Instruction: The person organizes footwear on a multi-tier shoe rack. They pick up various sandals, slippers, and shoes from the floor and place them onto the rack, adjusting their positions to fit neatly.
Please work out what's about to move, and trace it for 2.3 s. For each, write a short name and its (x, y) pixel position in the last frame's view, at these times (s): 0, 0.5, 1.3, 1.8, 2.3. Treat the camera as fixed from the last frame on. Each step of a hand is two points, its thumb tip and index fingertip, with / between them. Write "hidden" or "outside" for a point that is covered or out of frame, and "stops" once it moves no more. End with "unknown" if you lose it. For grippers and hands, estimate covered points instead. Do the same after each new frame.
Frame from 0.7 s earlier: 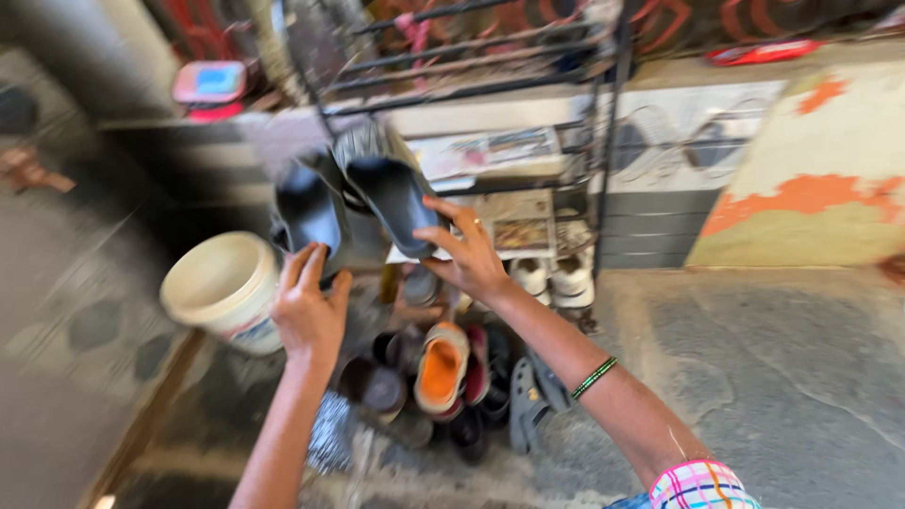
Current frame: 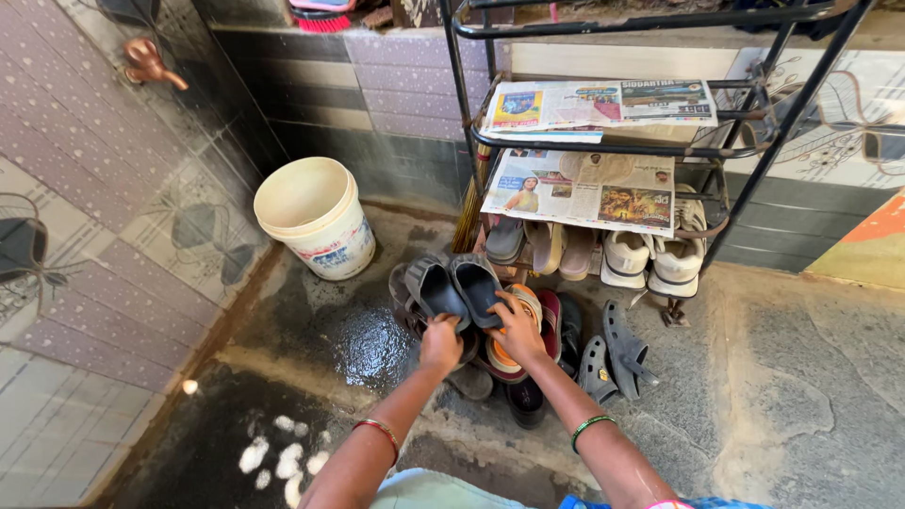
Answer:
left hand: (455, 336)/(458, 315) (447, 335)/(444, 300) (450, 337)/(451, 296) (500, 345)/(513, 306) (513, 360)/(531, 331)
right hand: (485, 331)/(490, 309) (493, 338)/(492, 297) (500, 340)/(498, 295) (512, 335)/(517, 289) (652, 280)/(657, 240)

